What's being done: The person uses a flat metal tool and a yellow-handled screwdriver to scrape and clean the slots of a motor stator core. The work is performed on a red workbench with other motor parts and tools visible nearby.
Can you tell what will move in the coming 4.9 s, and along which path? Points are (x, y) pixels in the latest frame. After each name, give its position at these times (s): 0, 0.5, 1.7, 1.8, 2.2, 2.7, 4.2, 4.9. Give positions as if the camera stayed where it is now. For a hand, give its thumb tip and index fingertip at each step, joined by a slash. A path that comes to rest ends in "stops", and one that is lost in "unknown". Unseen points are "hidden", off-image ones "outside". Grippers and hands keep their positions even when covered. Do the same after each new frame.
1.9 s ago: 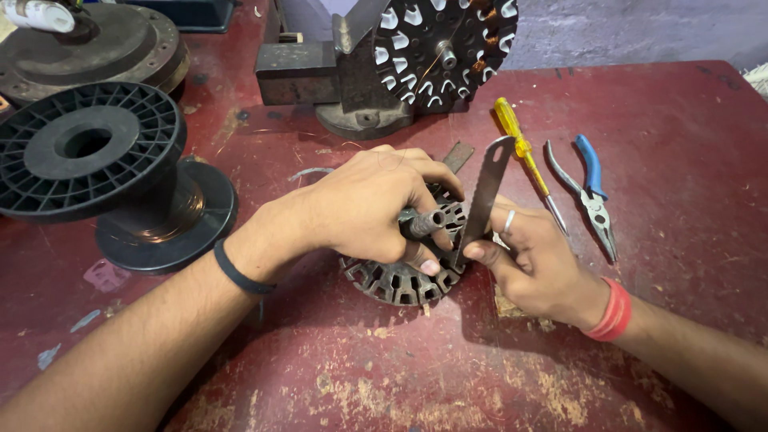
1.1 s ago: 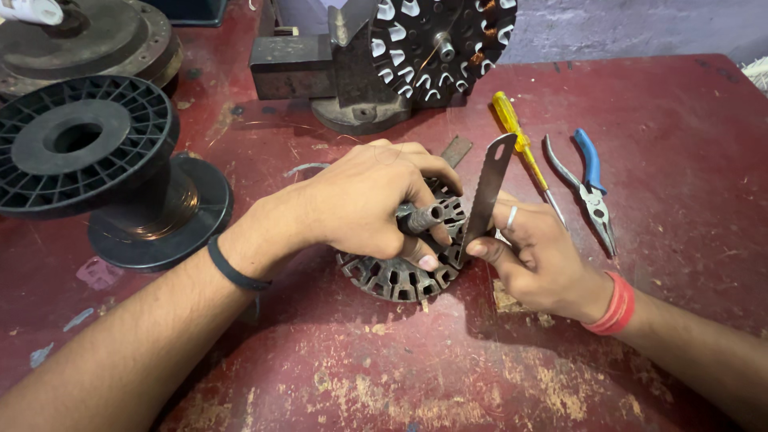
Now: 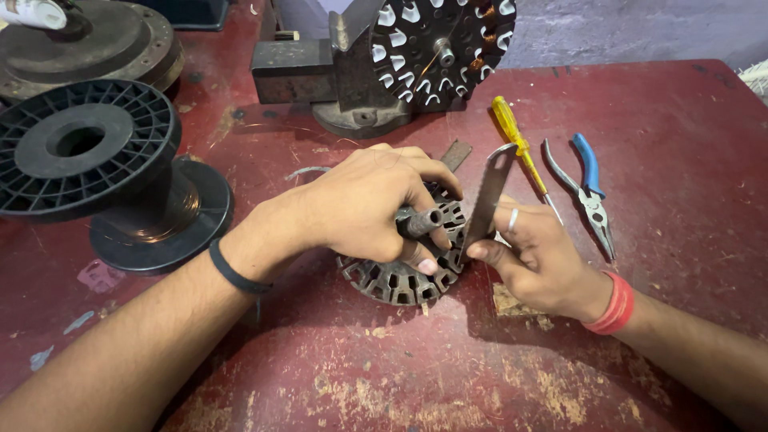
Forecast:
flat metal hacksaw blade: (486, 203) (488, 202) (488, 200) (484, 204) (488, 197) (485, 184) (503, 215) (535, 149)
left hand: (425, 277)/(444, 248) (423, 278)/(442, 249) (424, 278)/(443, 248) (424, 278)/(444, 248) (425, 278)/(441, 245) (426, 277)/(447, 232) (424, 267)/(440, 204) (430, 272)/(445, 175)
right hand: (472, 245)/(463, 237) (472, 250)/(461, 240) (471, 249)/(459, 238) (469, 250)/(458, 240) (470, 247)/(458, 235) (464, 240)/(456, 229) (515, 262)/(475, 250) (510, 202)/(500, 201)

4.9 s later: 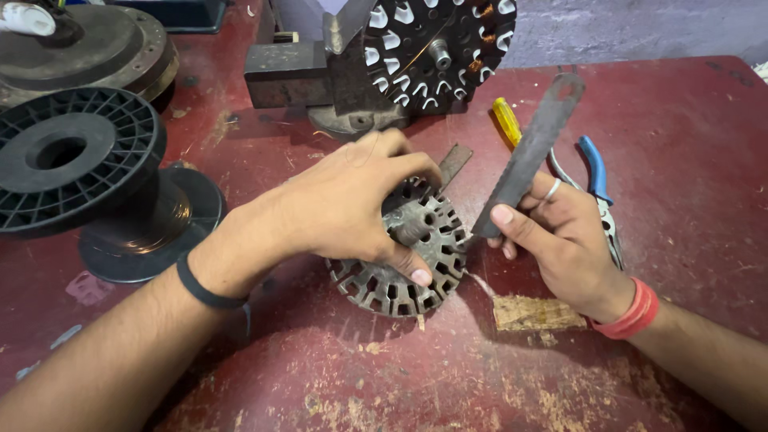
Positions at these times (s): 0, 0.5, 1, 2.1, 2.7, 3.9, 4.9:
flat metal hacksaw blade: (528, 156) (518, 172) (559, 188) (490, 275) (484, 283) (495, 276) (485, 283)
left hand: (421, 284)/(436, 184) (431, 288)/(445, 195) (431, 303)/(467, 182) (443, 266)/(424, 180) (439, 276)/(424, 184) stops
right hand: (504, 211)/(494, 210) (483, 233)/(482, 212) (492, 217)/(491, 205) (460, 252)/(450, 217) (460, 273)/(443, 217) (462, 248)/(447, 216) (463, 250)/(444, 218)

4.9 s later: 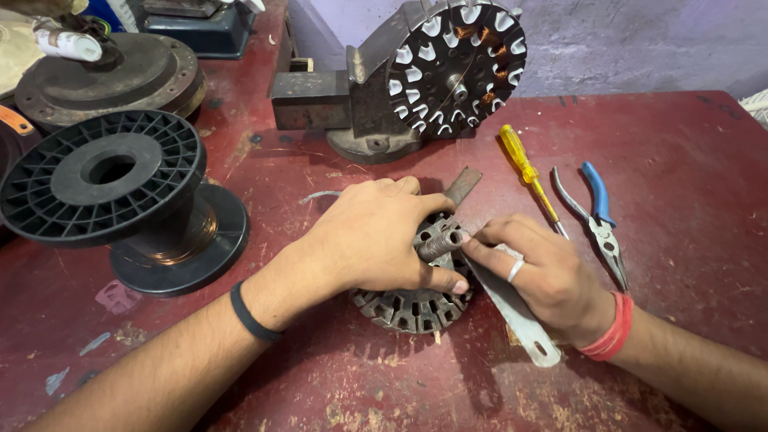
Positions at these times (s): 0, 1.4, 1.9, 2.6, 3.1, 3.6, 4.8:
flat metal hacksaw blade: (509, 302) (483, 301) (476, 303) (484, 295) (553, 162) (516, 135) (482, 193)
left hand: (462, 296)/(447, 211) (458, 295)/(448, 209) (451, 287)/(447, 207) (455, 284)/(446, 204) (456, 295)/(454, 208) (449, 300)/(458, 215) (453, 273)/(442, 235)
right hand: (485, 269)/(468, 238) (484, 275)/(459, 232) (479, 279)/(457, 231) (490, 283)/(465, 227) (518, 205)/(509, 194) (497, 173)/(485, 169) (483, 245)/(460, 232)

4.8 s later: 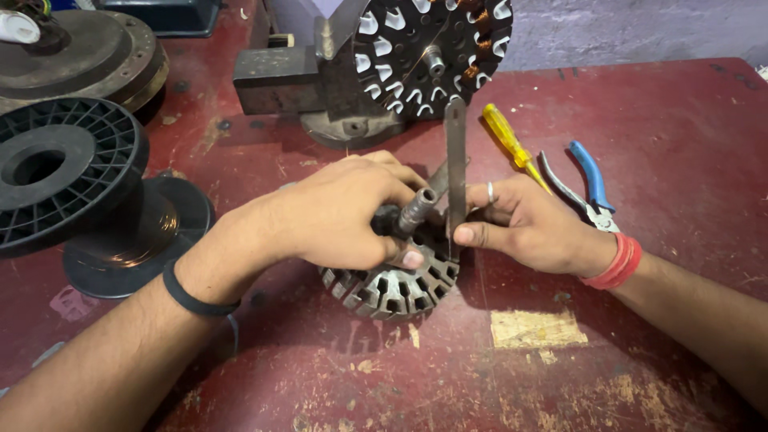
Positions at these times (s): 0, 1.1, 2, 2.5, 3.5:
flat metal hacksaw blade: (456, 178) (451, 187) (449, 193) (451, 179) (472, 173)
left hand: (419, 266)/(411, 225) (407, 268)/(411, 228) (410, 270)/(414, 237) (407, 264)/(413, 238) (403, 261)/(431, 196)
right hand: (457, 235)/(434, 221) (451, 247)/(440, 249) (446, 254)/(438, 254) (453, 240)/(435, 234) (466, 233)/(457, 230)

